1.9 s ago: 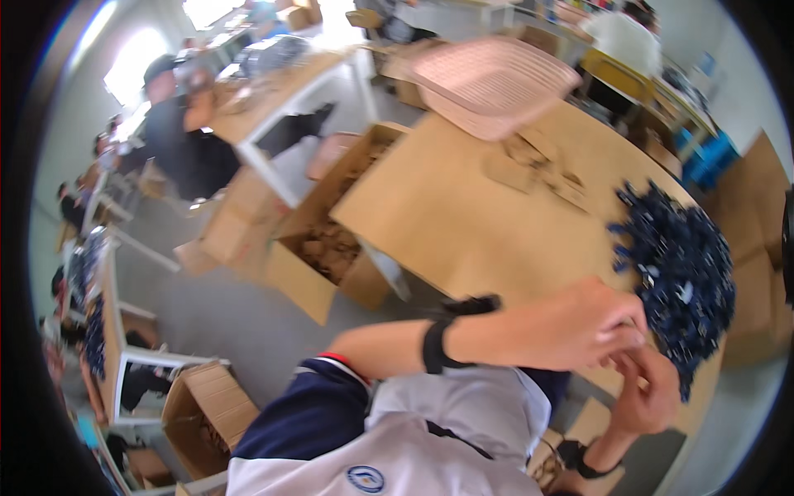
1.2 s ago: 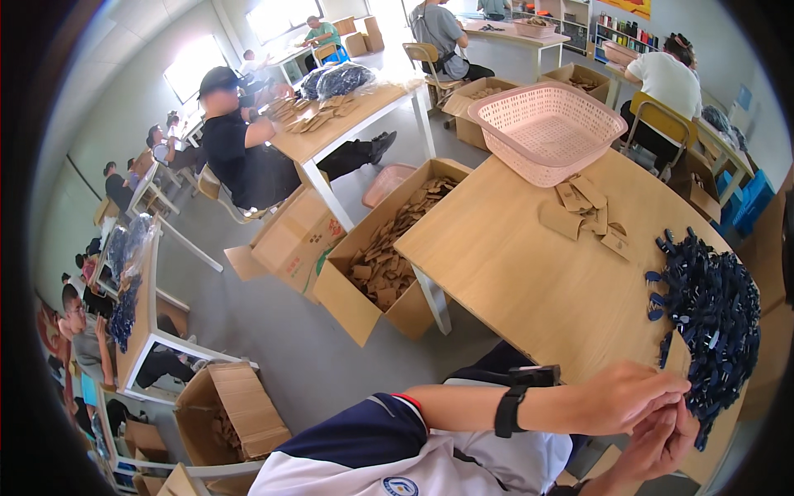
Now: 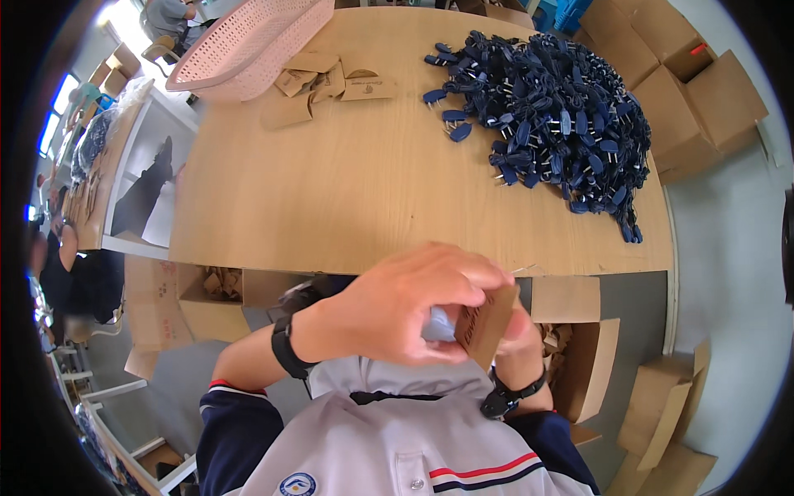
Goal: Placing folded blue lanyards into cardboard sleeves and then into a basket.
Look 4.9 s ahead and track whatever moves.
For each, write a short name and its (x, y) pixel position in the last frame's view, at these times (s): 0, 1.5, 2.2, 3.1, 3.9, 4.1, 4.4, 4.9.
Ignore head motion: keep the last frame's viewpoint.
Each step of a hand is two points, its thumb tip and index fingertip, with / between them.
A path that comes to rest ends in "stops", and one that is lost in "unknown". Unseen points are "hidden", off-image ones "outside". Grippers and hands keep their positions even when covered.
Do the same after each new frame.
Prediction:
brown cardboard sleeve: (285, 112) (285, 112) (285, 112) hidden (408, 257) (404, 272) (379, 268) (367, 258)
coiled dark blue cord bundle: hidden (544, 65) (508, 137) (467, 108) (578, 93) (435, 245) (369, 250) (364, 242)
left hand: (462, 365)/(504, 314) (465, 135)/(473, 71) (509, 144)/(532, 100) (302, 196)/(299, 159) (432, 276)/(439, 245) (441, 297)/(444, 266) (424, 292)/(439, 257) (397, 278)/(421, 260)
right hand: (521, 327)/(435, 267) (554, 39)/(538, 30) (573, 116)/(567, 99) (470, 104)/(471, 63) (627, 117)/outside (461, 327)/(376, 104) (400, 247)/(358, 212) (372, 269)/(378, 225)

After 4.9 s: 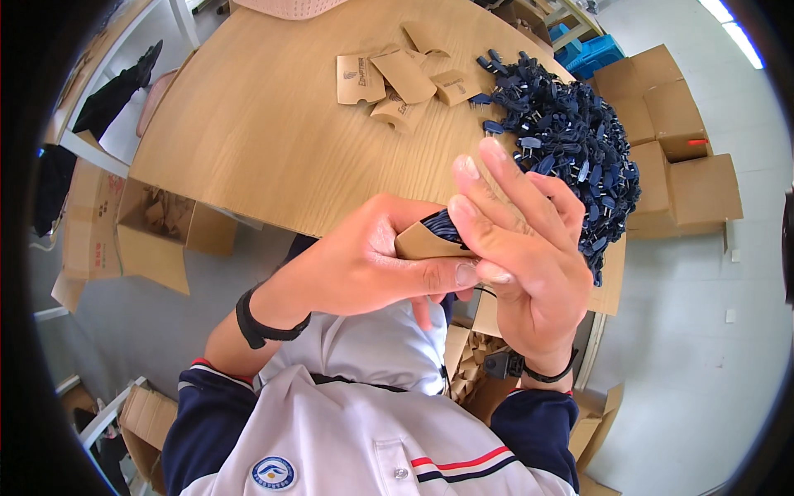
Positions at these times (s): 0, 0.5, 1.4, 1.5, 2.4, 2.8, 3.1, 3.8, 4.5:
brown cardboard sleeve: (429, 242) (420, 237) (579, 219) (540, 195) (530, 261) (525, 269) (543, 255) (529, 241) (528, 264)
left hand: (476, 274)/(478, 259) (448, 261)/(454, 240) (531, 261)/(562, 242) (483, 247)/(536, 247) (527, 261)/(519, 230) (500, 276)/(568, 222) (495, 260)/(530, 282) (522, 254)/(527, 236) (504, 248)/(510, 233)
right hand: (464, 261)/(472, 216) (451, 251)/(446, 221) (532, 290)/(565, 267) (546, 292)/(576, 226) (458, 252)/(501, 213) (484, 280)/(478, 244) (521, 259)/(516, 206) (528, 264)/(544, 261) (518, 265)/(550, 226)

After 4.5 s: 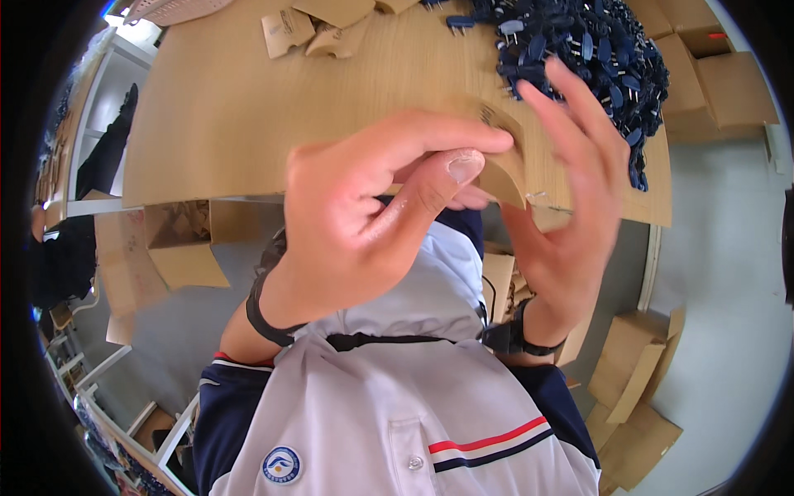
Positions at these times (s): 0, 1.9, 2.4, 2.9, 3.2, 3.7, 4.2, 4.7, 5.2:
brown cardboard sleeve: (339, 40) (339, 40) (339, 40) (339, 40) (339, 40) (339, 40) (350, 45) (369, 54) (383, 122)
coiled dark blue cord bundle: hidden hidden outside outside (526, 36) (570, 50) (549, 24) outside (397, 49)
right hand: (509, 170)/(532, 104) (564, 98)/(567, 74) outside unknown

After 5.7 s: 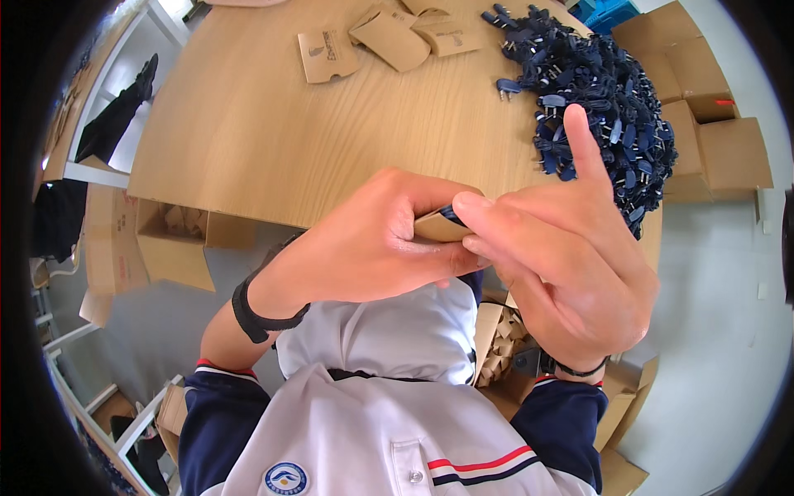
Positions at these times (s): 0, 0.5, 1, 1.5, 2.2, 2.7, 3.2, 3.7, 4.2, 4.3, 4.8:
brown cardboard sleeve: (440, 224) (407, 214) (557, 158) (591, 216) (594, 325) (549, 339) (561, 264) (559, 303) (562, 246) (562, 232) (549, 286)
left hand: (478, 263)/(487, 238) (441, 241)/(453, 220) (541, 168)/(532, 147) (559, 254)/(569, 216) (557, 337)/(553, 271) (537, 340)/(558, 254) (516, 271)/(592, 277) (543, 299)/(562, 221) (530, 174)/(524, 153) (535, 182)/(525, 156) (546, 250)/(549, 254)
right hand: (482, 236)/(478, 207) (463, 232)/(461, 186) (551, 227)/(567, 202) (569, 275)/(605, 248) (550, 348)/(523, 322) (480, 319)/(508, 287) (550, 259)/(535, 223) (567, 290)/(557, 285) (579, 277)/(589, 265) (588, 273)/(596, 263) (517, 267)/(537, 236)

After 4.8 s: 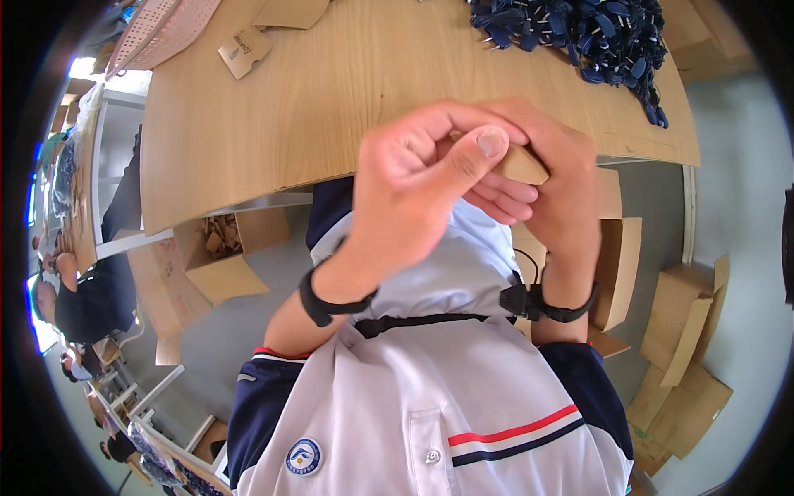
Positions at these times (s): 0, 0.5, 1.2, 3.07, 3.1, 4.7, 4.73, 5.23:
brown cardboard sleeve: (517, 162) (479, 296) (679, 223) hidden hidden hidden hidden hidden
brown cardboard sleeve: (244, 52) (244, 52) (244, 52) (244, 52) (244, 52) (334, 89) (348, 87) (335, 140)
coiled dark blue cord bundle: hidden hidden hidden (433, 7) (432, 11) hidden hidden (289, 111)
left hand: (474, 114)/(499, 123) (499, 277)/(499, 280) (517, 242)/(572, 109) outside outside (331, 108)/(327, 76) (357, 112)/(345, 84) (349, 139)/(379, 102)
right hand: (487, 158)/(484, 111) (480, 325)/(450, 289) (683, 218)/(687, 199) outside outside unknown

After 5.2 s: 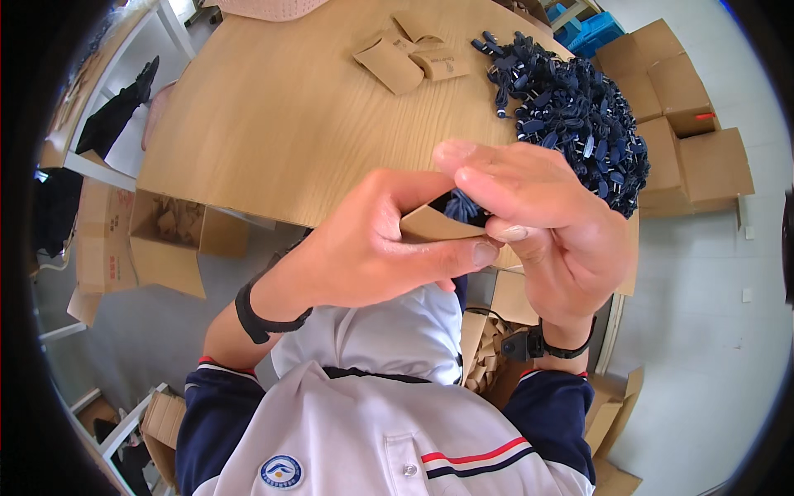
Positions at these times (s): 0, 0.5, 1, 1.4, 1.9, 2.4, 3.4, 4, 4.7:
brown cardboard sleeve: (440, 224) (414, 219) (416, 170) (541, 157) (534, 215) (568, 254) (533, 244) (526, 273) (516, 209)
left hand: (490, 246)/(492, 220) (448, 243)/(451, 227) (451, 146)/(486, 159) (542, 189)/(502, 123) (500, 291)/(492, 242) (556, 230)/(560, 201) (491, 266)/(537, 197) (454, 257)/(562, 206) (517, 182)/(517, 191)
right hand: (498, 223)/(478, 189) (446, 236)/(431, 208) (500, 241)/(533, 159) (499, 218)/(541, 193) (577, 229)/(539, 174) (538, 257)/(504, 226) (491, 264)/(492, 214) (578, 255)/(570, 192) (515, 219)/(530, 201)

